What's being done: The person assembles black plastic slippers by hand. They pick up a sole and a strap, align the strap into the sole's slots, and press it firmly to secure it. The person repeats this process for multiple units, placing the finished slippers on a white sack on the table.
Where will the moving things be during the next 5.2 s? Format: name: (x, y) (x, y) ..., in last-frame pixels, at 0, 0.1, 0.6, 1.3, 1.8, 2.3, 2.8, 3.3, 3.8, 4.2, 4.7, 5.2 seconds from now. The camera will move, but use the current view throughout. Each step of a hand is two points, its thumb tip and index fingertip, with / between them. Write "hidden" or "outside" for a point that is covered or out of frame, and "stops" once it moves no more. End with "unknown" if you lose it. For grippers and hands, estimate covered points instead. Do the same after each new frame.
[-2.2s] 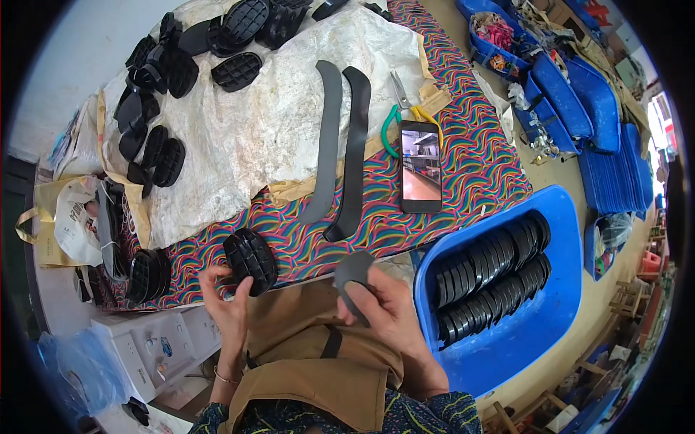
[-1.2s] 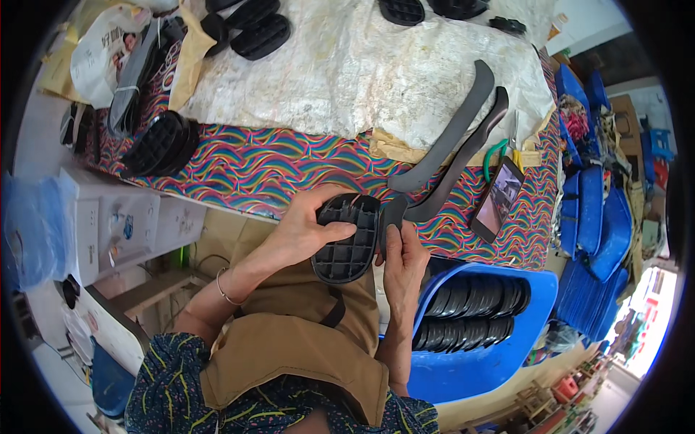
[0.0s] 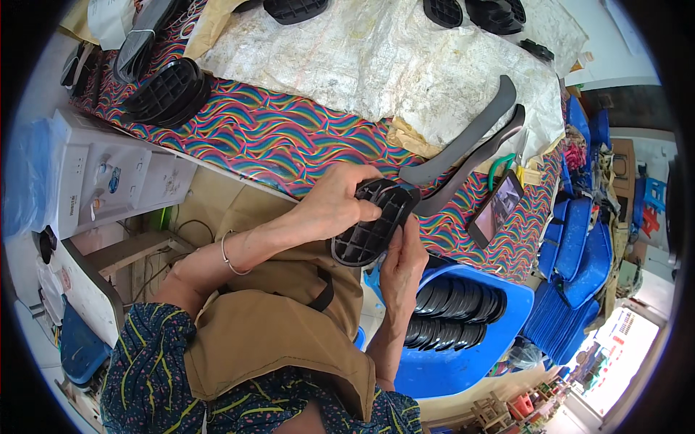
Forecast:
black plastic heel sole with grid underside: (370, 224) (370, 215) (374, 214) (360, 207) (333, 196) (327, 200) (336, 208) (339, 208) (338, 207) (346, 207) (351, 213) (361, 244)
curved black strap with grey backing: (405, 212) (403, 211) (399, 227) (400, 194) (344, 207) (337, 207) (356, 238) (350, 242) (345, 231) (348, 223) (353, 222) (387, 248)
left hand: (375, 216)/(384, 198) (376, 208)/(384, 189) (378, 198)/(384, 182) (354, 221)/(364, 175) (336, 209)/(337, 182) (301, 180)/(322, 143) (331, 231)/(347, 194) (333, 235)/(344, 196) (330, 237)/(347, 194) (335, 227)/(351, 184) (312, 207)/(357, 211) (327, 248)/(388, 241)
right hand: (398, 225)/(401, 206) (395, 234)/(396, 218) (385, 257)/(385, 241) (397, 236)/(413, 210) (364, 226)/(361, 202) (354, 229)/(363, 202) (364, 254)/(393, 221) (359, 269)/(374, 262) (354, 240)/(357, 237) (358, 228)/(356, 226) (361, 214)/(355, 215) (412, 252)/(412, 240)

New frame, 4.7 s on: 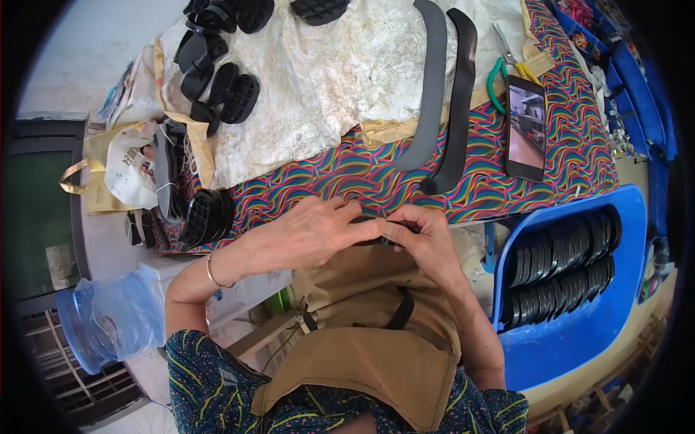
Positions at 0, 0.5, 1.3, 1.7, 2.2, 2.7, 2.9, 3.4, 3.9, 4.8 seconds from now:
black plastic heel sole with grid underside: (371, 230) (342, 262) (302, 305) (307, 290) (341, 278) (377, 258) (377, 253) (362, 255) (377, 260) (439, 243)
curved black strap with grey backing: (380, 237) (366, 255) (330, 260) (320, 233) (337, 213) (381, 199) (381, 200) (358, 198) (370, 218) (439, 186)
left hand: (337, 243)/(374, 226) (323, 276)/(353, 250) (296, 284)/(268, 240) (301, 268)/(271, 219) (334, 262)/(297, 213) (369, 237)/(360, 200) (371, 234)/(359, 198) (361, 234)/(340, 196) (364, 259)/(349, 223) (346, 249)/(386, 206)
right hand: (383, 225)/(383, 228) (386, 248)/(393, 234) (398, 304)/(405, 289) (374, 295)/(382, 283) (408, 267)/(391, 259) (433, 239)/(408, 224) (425, 264)/(417, 235) (421, 284)/(416, 247) (410, 268)/(409, 244) (481, 249)/(473, 219)

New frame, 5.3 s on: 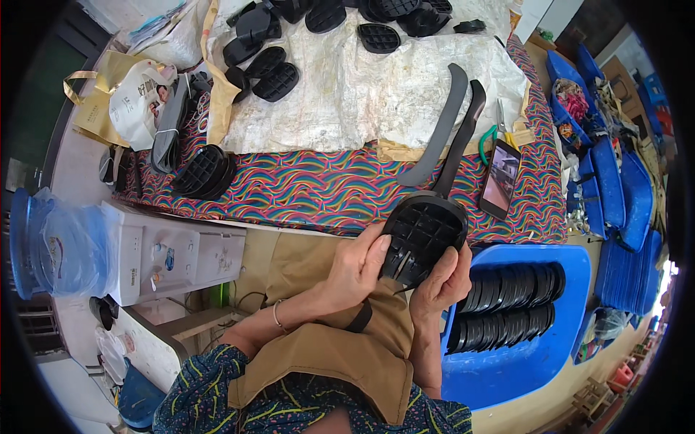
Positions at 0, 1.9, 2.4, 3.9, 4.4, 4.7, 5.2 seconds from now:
black plastic heel sole with grid underside: (422, 239) (378, 271) (383, 255) (407, 238) (410, 236) (409, 236) (355, 211)
curved black strap with grey backing: (431, 200) (386, 234) (389, 222) (414, 197) (416, 199) (416, 202) (357, 206)
left hand: (391, 242)/(391, 212) (383, 272)/(412, 215) (387, 259)/(397, 197) (377, 216)/(395, 187) (382, 221)/(387, 201) (377, 234)/(384, 198) (340, 214)/(352, 175)
right hand: (453, 248)/(453, 229) (404, 244)/(405, 230) (416, 241)/(416, 219) (440, 215)/(432, 205) (447, 222)/(449, 211) (448, 231)/(448, 215) (369, 225)/(371, 193)

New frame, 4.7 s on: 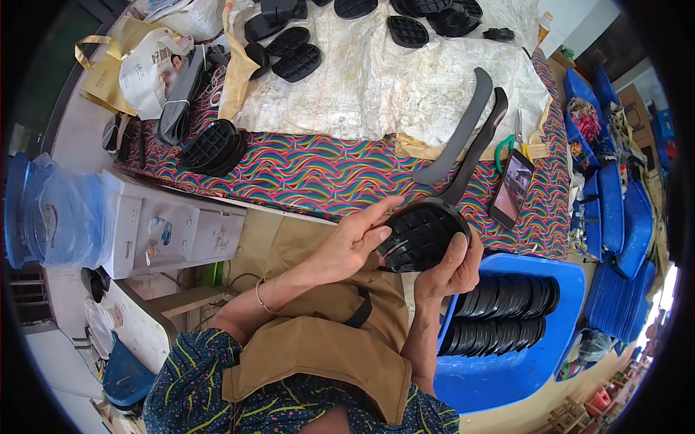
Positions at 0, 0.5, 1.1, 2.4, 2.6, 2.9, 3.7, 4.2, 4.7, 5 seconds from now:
black plastic heel sole with grid underside: (422, 235) (369, 203) (359, 201) (405, 203) (406, 199) (389, 196) (377, 197) (376, 198) (371, 189) (374, 188)
curved black strap with grey backing: (433, 202) (371, 199) (364, 198) (409, 180) (402, 169) (390, 191) (381, 190) (376, 189) (368, 182) (371, 179)
left hand: (390, 229)/(402, 194) (352, 205)/(371, 166) (355, 206)/(353, 165) (372, 184)/(355, 174) (392, 196)/(380, 168) (367, 204)/(371, 185) (367, 204)/(388, 194) (366, 192)/(383, 180) (370, 186)/(382, 175) (370, 184)/(379, 171)
right hand: (462, 235)/(462, 218) (381, 219)/(388, 187) (370, 214)/(368, 184) (421, 193)/(420, 180) (440, 196)/(427, 179) (435, 199)/(428, 188) (389, 186)/(401, 190) (389, 178)/(401, 175) (393, 183)/(404, 176) (395, 183)/(407, 175)

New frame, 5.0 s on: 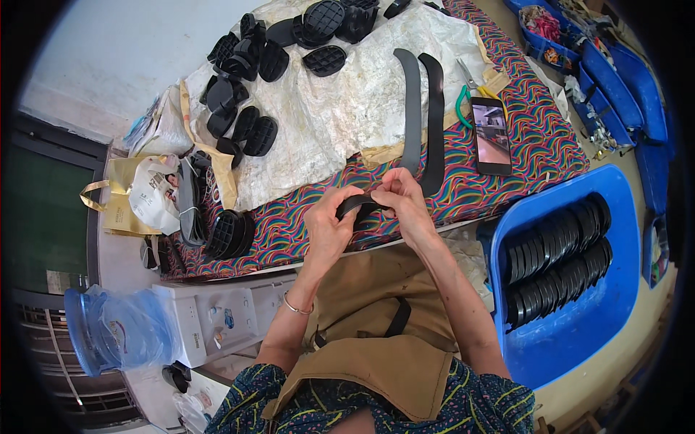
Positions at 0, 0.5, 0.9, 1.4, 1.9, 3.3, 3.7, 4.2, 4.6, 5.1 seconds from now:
black plastic heel sole with grid underside: (361, 208) (359, 206) (361, 208) (363, 234) (400, 227) (393, 254) (395, 265) (393, 271) (388, 272) (383, 264)
curved black strap with grey backing: (354, 202) (355, 201) (357, 201) (356, 236) (394, 185) (390, 223) (393, 236) (389, 241) (390, 241) (381, 232)
left hand: (356, 206)/(356, 192) (358, 206)/(358, 190) (358, 206)/(357, 192) (346, 235)/(352, 224) (344, 240)/(347, 206) (366, 232)/(378, 227) (377, 243)/(385, 250) (380, 255)/(388, 255) (383, 246)/(385, 252) (371, 243)/(381, 236)
right hand: (376, 194)/(385, 181) (381, 208)/(385, 198) (379, 208)/(387, 210) (409, 232)/(404, 254) (438, 217)/(414, 216) (422, 231)/(410, 235) (412, 233)/(410, 243) (414, 232)/(403, 248) (401, 236)/(402, 248) (407, 223)/(399, 239)

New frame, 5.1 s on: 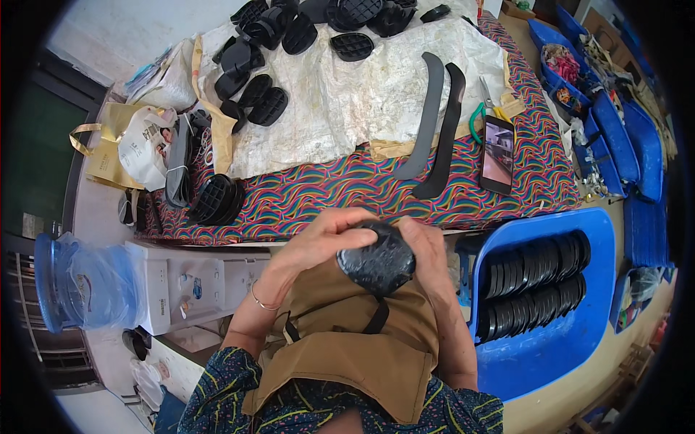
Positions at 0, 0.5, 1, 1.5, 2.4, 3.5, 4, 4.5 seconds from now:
black plastic heel sole with grid underside: (376, 257) (362, 226) (355, 215) (358, 210) (370, 243) (374, 241) (376, 237) (271, 183)
curved black strap with grey backing: (379, 225) (356, 190) (349, 177) (349, 175) (369, 213) (376, 213) (381, 213) hidden
left hand: (369, 234)/(378, 229) (333, 197)/(379, 179) (316, 176)/(364, 169) (313, 172)/(363, 168) (325, 185)/(402, 214) (345, 192)/(384, 202) (345, 188)/(392, 204) (281, 173)/(288, 172)
right hand: (407, 220)/(394, 235) (393, 210)/(374, 207) (391, 221)/(382, 207) (368, 233)/(380, 196) (417, 216)/(409, 217) (374, 227)/(377, 209) (367, 241)/(377, 202) (393, 225)/(392, 215)

